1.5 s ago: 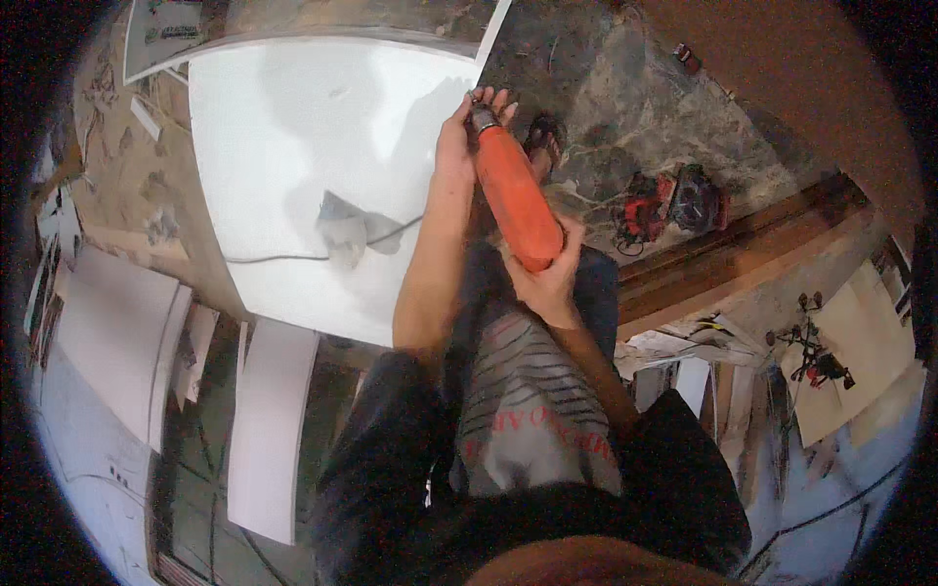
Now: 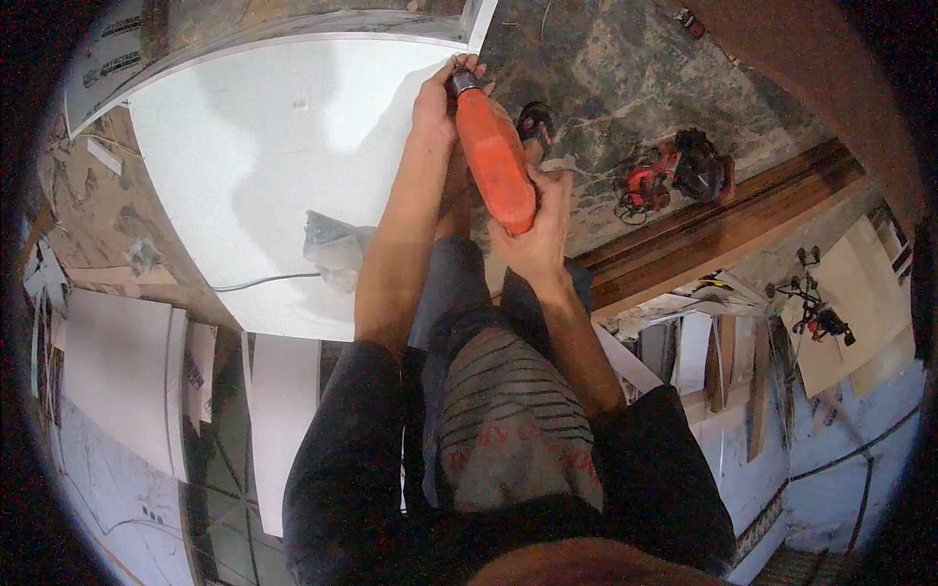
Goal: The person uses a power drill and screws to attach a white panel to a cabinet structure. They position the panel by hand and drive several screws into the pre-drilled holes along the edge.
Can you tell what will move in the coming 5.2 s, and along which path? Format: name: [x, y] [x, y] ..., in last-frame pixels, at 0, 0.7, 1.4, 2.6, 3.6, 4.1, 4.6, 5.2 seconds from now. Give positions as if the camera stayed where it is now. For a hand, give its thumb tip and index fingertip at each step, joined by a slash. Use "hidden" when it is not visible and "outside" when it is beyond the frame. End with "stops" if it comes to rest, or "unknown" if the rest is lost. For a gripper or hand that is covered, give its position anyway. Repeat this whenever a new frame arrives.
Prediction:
orange power drill: [494, 157] [500, 150] [499, 148] [483, 136] [674, 155] [673, 130] [564, 189] [518, 207]
left hand: [449, 62]/[465, 58] [452, 65]/[469, 59] [448, 63]/[467, 61] [443, 88]/[485, 87] [449, 78]/[435, 45] [455, 80]/[439, 56] [340, 264]/[349, 257] [365, 239]/[361, 244]
right hand: [501, 209]/[531, 168] [500, 206]/[533, 157] [505, 203]/[536, 161] [497, 189]/[513, 130] [669, 201]/[698, 159] [682, 187]/[711, 135] [593, 259]/[624, 189] [537, 270]/[560, 206]

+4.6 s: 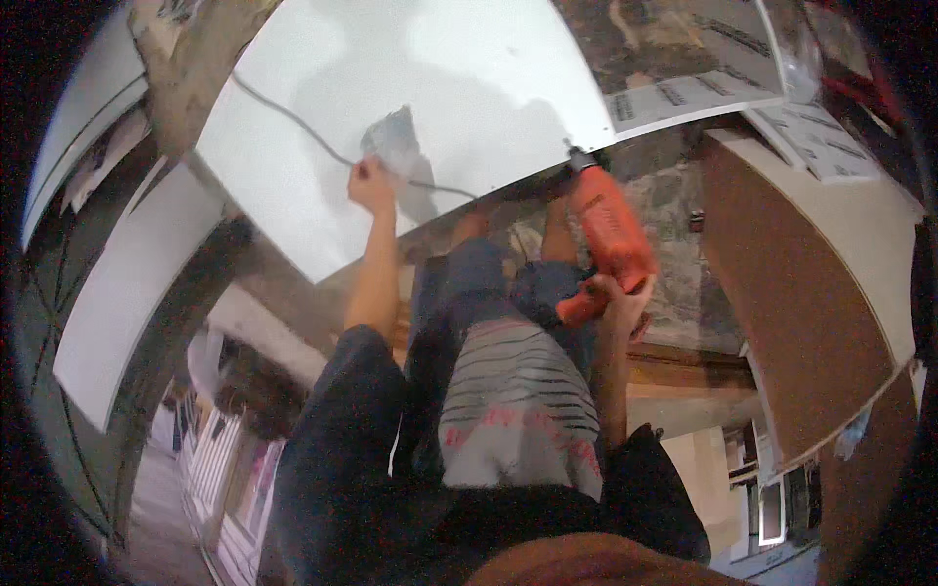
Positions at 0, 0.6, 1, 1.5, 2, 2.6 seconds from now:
orange power drill: [611, 231] [591, 219] [591, 220] [574, 233] [585, 253] [591, 258]
small dark screws: hidden hidden hidden [416, 131] [425, 123] [468, 115]
left hand: [378, 153]/[386, 156] [408, 156]/[400, 156] [397, 157]/[391, 155] [412, 133]/[402, 125] [448, 124]/[438, 114] [478, 117]/[470, 115]
right hand: [602, 278]/[637, 255] [572, 260]/[612, 236] [573, 262]/[617, 234] [553, 277]/[594, 256] [562, 290]/[602, 276] [566, 296]/[603, 280]

